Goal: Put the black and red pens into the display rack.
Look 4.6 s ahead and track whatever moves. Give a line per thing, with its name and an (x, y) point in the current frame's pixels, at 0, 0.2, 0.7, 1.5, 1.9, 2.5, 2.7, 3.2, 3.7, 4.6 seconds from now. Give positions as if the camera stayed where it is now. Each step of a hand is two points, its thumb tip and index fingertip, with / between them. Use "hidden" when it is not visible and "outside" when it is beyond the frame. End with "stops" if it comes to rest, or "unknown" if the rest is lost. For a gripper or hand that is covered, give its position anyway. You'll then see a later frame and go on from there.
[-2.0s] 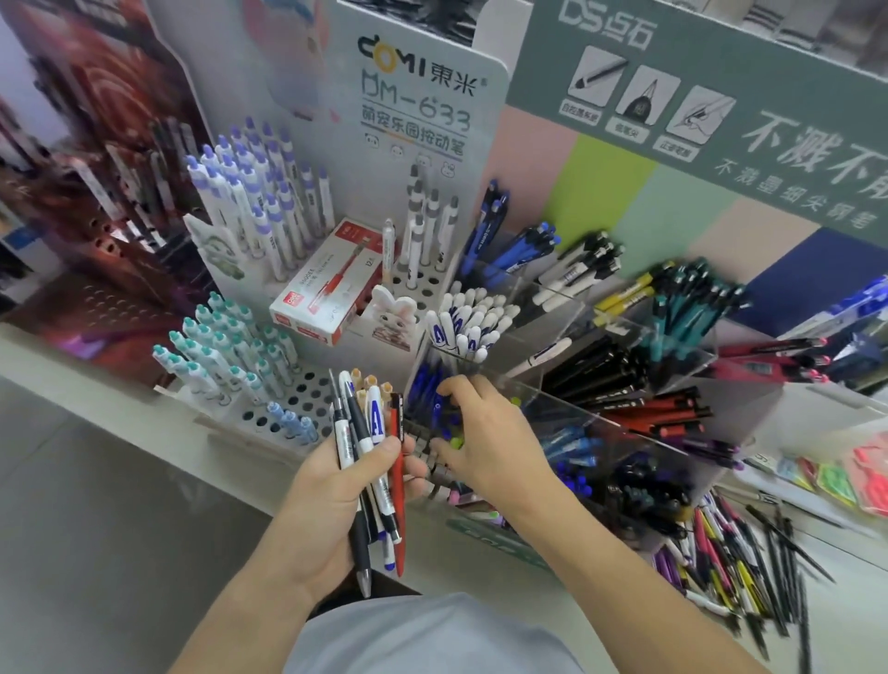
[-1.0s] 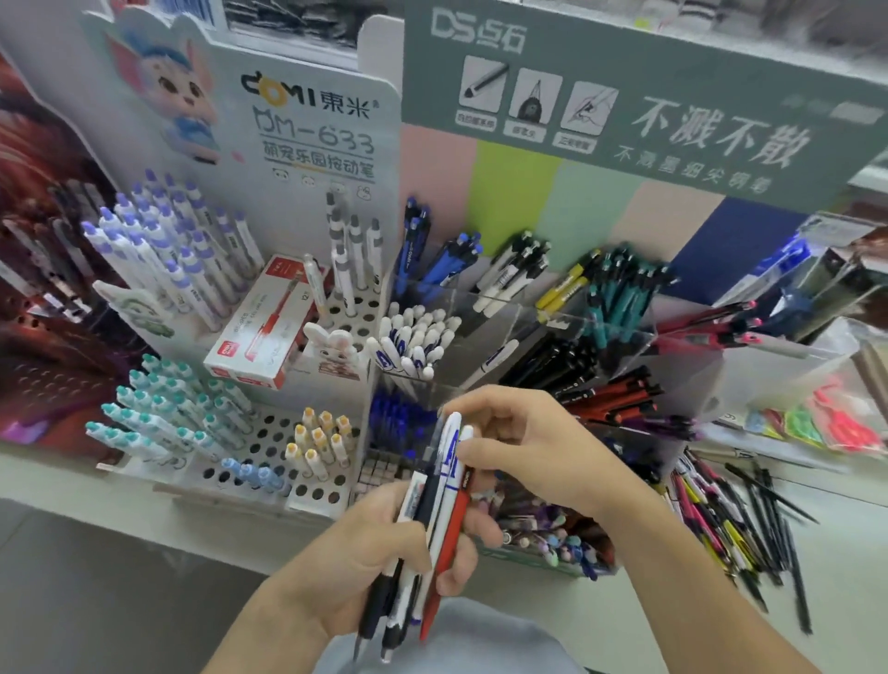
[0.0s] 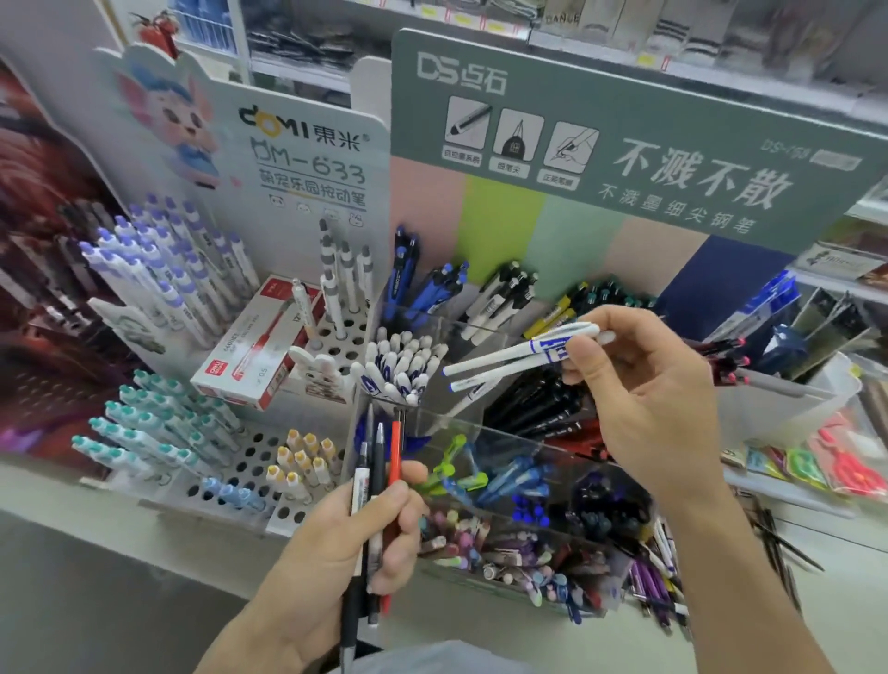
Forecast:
red pen: (393, 500) (377, 493) (411, 504) (693, 404) (595, 427) (603, 425) stops
pair of white and blue pens: (524, 356) (496, 370) (447, 407) stops
slim black pen: (375, 535) (359, 528) (383, 541) (418, 547) (446, 530) (466, 501) (459, 515) (460, 485) (470, 507) (446, 464)
white pen with black grip: (357, 542) (342, 536) (369, 556) (400, 553) (432, 551) (443, 531) (451, 544) (497, 561) (513, 565) (530, 281)
white pen with black grip: (377, 493) (360, 487) (396, 526) (433, 526) (449, 502) (467, 480) (538, 475) (477, 564) (488, 548) (526, 269)
left hand: (423, 501)/(438, 481) (407, 493)/(421, 472) (427, 499)/(455, 478) (462, 525)/(488, 491) (438, 440)/(472, 485) (426, 436)/(475, 444) (445, 447)/(486, 470) (502, 489)/(512, 504) (522, 496)/(520, 517) (457, 456)/(479, 424)
right hand: (574, 340)/(573, 327) (527, 350)/(525, 337) (449, 444)/(445, 425) (743, 388)/(784, 376) (618, 438)/(646, 410) (506, 522)/(511, 503) (599, 479)/(588, 484) (508, 508)/(505, 459) (527, 499)/(519, 494) (559, 262)/(565, 240)

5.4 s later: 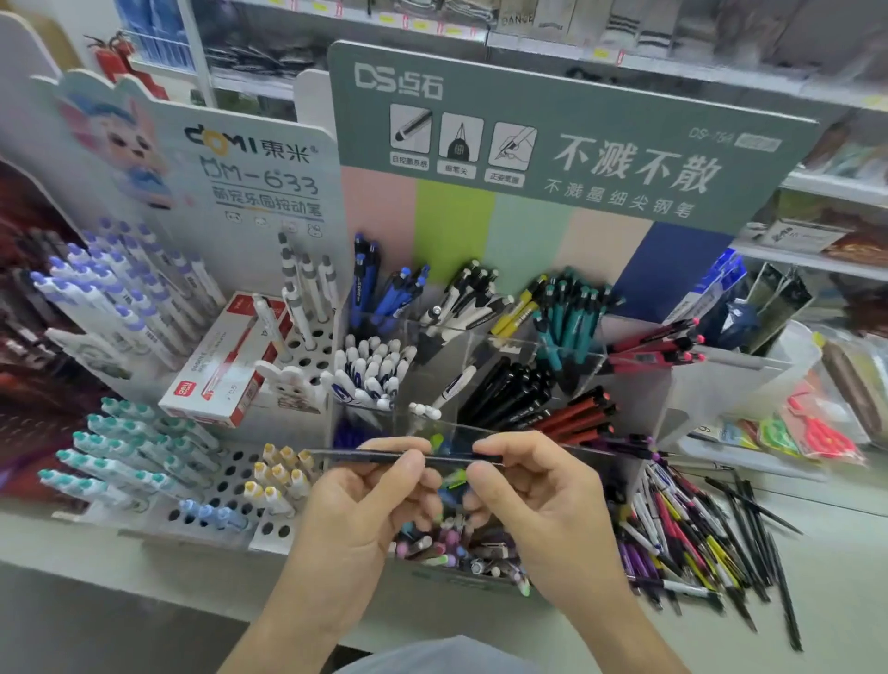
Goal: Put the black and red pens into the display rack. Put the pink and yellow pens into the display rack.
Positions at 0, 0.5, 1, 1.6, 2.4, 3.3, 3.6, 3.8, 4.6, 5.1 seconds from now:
slim black pen: (409, 456) (548, 426) (518, 400) hidden hidden hidden hidden hidden hidden hidden
bunch of assorted pens: (683, 528) (683, 528) (683, 528) (683, 528) (683, 528) (668, 513) (660, 512) (664, 518) (665, 542) (677, 541)
left hand: (436, 469)/(432, 453) (480, 473)/(478, 448) (516, 433)/(492, 361) (560, 452)/(560, 444) (689, 576)/(656, 538) (631, 533)/(619, 535) (622, 538)/(611, 534) (631, 523)/(605, 519) (641, 531)/(623, 520) (652, 507)/(647, 525)
right hand: (473, 470)/(477, 456) (605, 399)/(610, 372) (522, 434)/(535, 389) (630, 453)/(636, 443) (762, 573)/(780, 559) (693, 554)/(692, 533) (687, 557)/(690, 540) (676, 544)/(683, 523) (660, 524)/(652, 531) (662, 537)/(675, 572)

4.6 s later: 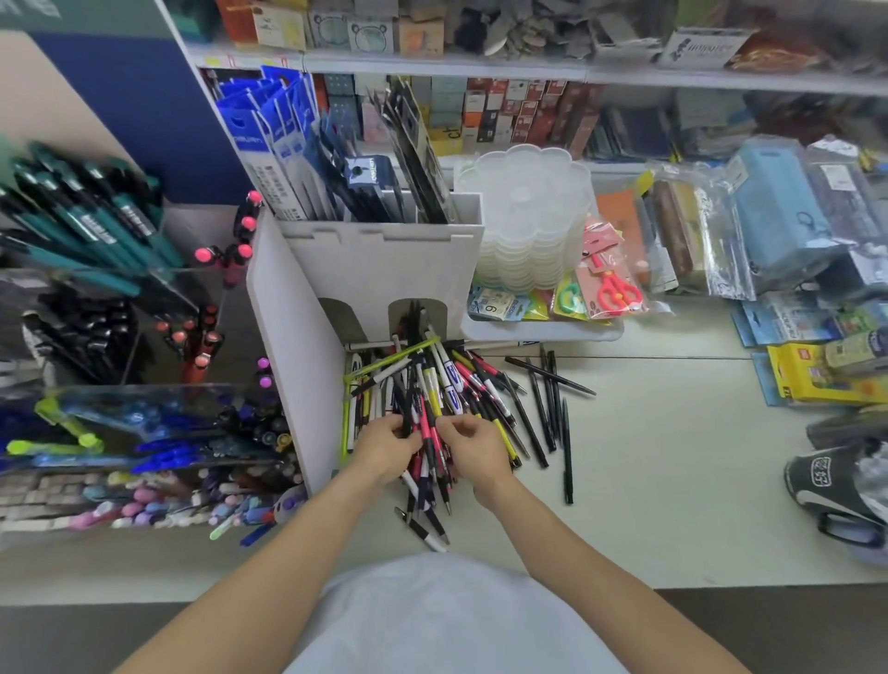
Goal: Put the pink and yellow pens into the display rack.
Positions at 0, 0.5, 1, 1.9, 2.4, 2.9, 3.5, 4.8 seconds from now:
bunch of assorted pens: (427, 438) (417, 441) (427, 460) (491, 481) (488, 476) (507, 498) (498, 490) (464, 449)
left hand: (420, 428)/(414, 418) (415, 406)/(419, 423) (454, 418)/(455, 431) (514, 514)/(511, 487) (508, 513)/(509, 493) (517, 553)/(512, 526) (522, 516)/(526, 505) (488, 415)/(495, 437)
right hand: (436, 418)/(433, 426) (429, 433)/(426, 467) (429, 454)/(428, 453) (478, 456)/(504, 395) (476, 430)/(492, 412) (521, 426)/(505, 423) (485, 439)/(495, 402) (498, 429)/(518, 435)

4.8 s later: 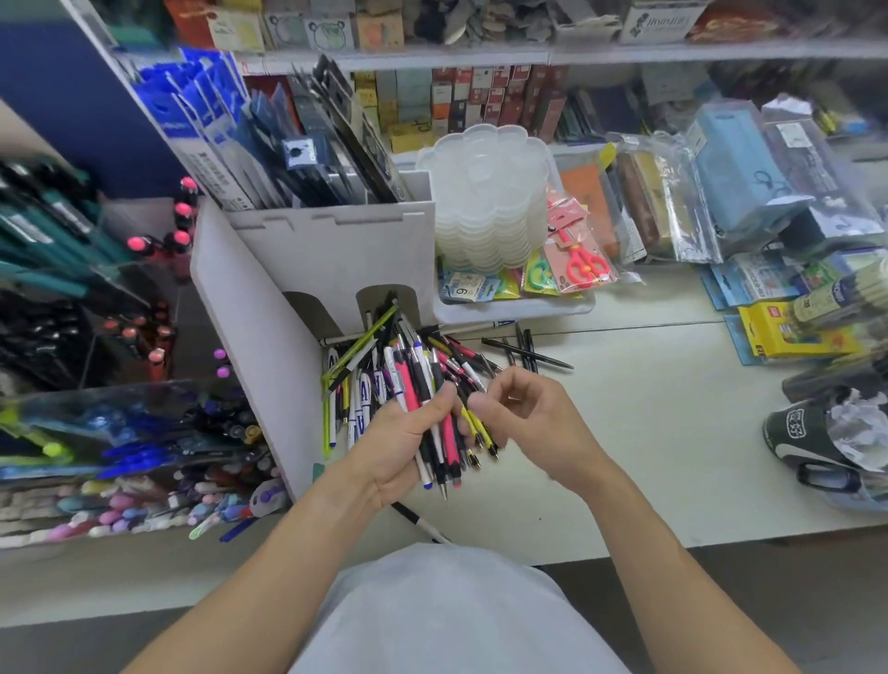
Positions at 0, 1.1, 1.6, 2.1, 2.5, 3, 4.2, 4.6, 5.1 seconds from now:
bunch of assorted pens: (430, 424) (412, 447) (433, 465) (462, 469) (454, 475) (454, 488) (103, 596) outside outside
bunch of pink pens: (447, 434) (471, 426) (461, 445) (534, 374) (526, 408) (508, 452) (214, 482) outside (13, 193)
pink pen with black grip: hidden hidden hidden (444, 444) (456, 449) (470, 454) hidden hidden hidden
left hand: (456, 391)/(466, 412) (432, 395)/(457, 416) (457, 415)/(474, 431) (500, 438)/(496, 424) (503, 465)/(475, 458) (495, 483)/(477, 462) (110, 507)/(134, 536) outside outside
right hand: (464, 402)/(486, 407) (472, 360)/(468, 341) (459, 393)/(464, 392) (554, 338)/(545, 341) (535, 371)/(538, 372) (488, 410)/(485, 404) (262, 414)/(267, 425) outside (7, 106)/(31, 80)

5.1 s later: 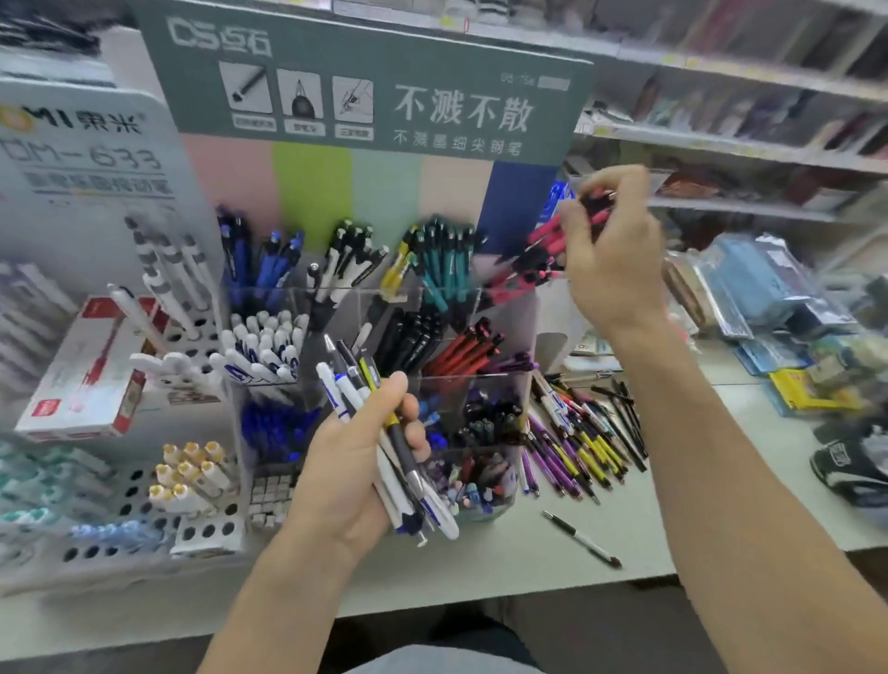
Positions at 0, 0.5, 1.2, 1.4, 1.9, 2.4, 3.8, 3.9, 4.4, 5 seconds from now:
bunch of assorted pens: (386, 445) (437, 431) (489, 451) (501, 474) (486, 502) (479, 514) (449, 416) (451, 416) (448, 421) (431, 409)
bunch of pink pens: (555, 239) (521, 269) (503, 258) stops
pink pen with black grip: hidden hidden hidden hidden (482, 467) (481, 464) (600, 229) (585, 225) (518, 267) (527, 267)
white and blue pen: hidden (472, 472) (509, 509) (508, 533) (475, 570) (476, 584) (473, 481) (473, 479) (472, 474) (469, 449)
white and blue pen: hidden (409, 426) (463, 450) (475, 466) (457, 494) (457, 505) (428, 407) (429, 405) (430, 418) (411, 409)
left hand: (409, 377)/(407, 396) (458, 372)/(459, 396) (528, 419)/(537, 426) (534, 457)/(554, 440) (511, 502)/(536, 472) (522, 497)/(537, 460) (477, 364)/(473, 386) (474, 358)/(468, 376) (456, 353)/(468, 368) (413, 344)/(434, 363)
right hand: (569, 202)/(583, 193) (509, 262)/(526, 232) (485, 392)/(479, 353) (493, 414)/(478, 356) (477, 428)/(477, 405) (481, 408)/(480, 384) (649, 209)/(660, 196) (627, 203)/(640, 186) (513, 270)/(519, 237) (464, 483)/(491, 447)

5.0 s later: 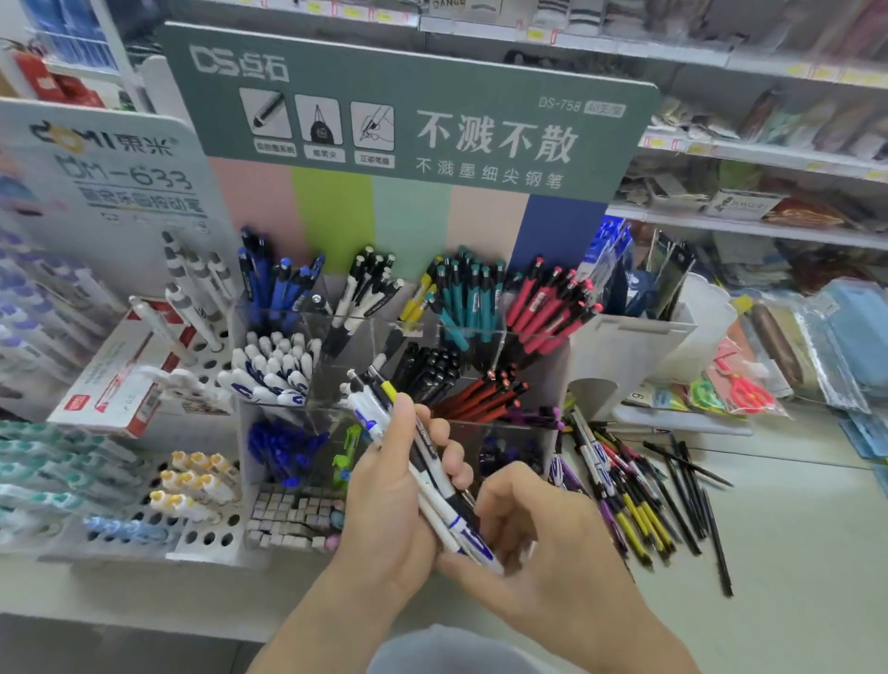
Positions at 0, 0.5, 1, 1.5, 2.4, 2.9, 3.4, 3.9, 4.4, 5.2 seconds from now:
bunch of assorted pens: (420, 470) (425, 469) (431, 493) (423, 480) (425, 538) (312, 549) (308, 531) (342, 503) (353, 493) (376, 509)
white and blue pen: (455, 525) (467, 484) (477, 412) (542, 477) (481, 485) (363, 357) (345, 365) (360, 372) stops
white and blue pen: (400, 466) (392, 444) (424, 467) (425, 512) (461, 490) (362, 370) (353, 377) (367, 377) stops
left hand: (412, 394)/(434, 416) (419, 414)/(445, 415) (455, 450)/(467, 449) (477, 517)/(440, 515) (497, 562)/(469, 546) (343, 482)/(364, 489) (320, 466)/(364, 450) (332, 442)/(367, 429) (325, 440)/(369, 415) (373, 456)/(398, 454)
right hand: (441, 566)/(479, 530) (468, 502)/(477, 498) (530, 456)/(518, 442) (587, 443)/(590, 423) (483, 419)/(481, 420) (383, 346)/(379, 332) (352, 368)/(351, 331) (348, 523)/(395, 508) (389, 517)/(388, 515) (378, 506)/(383, 507)

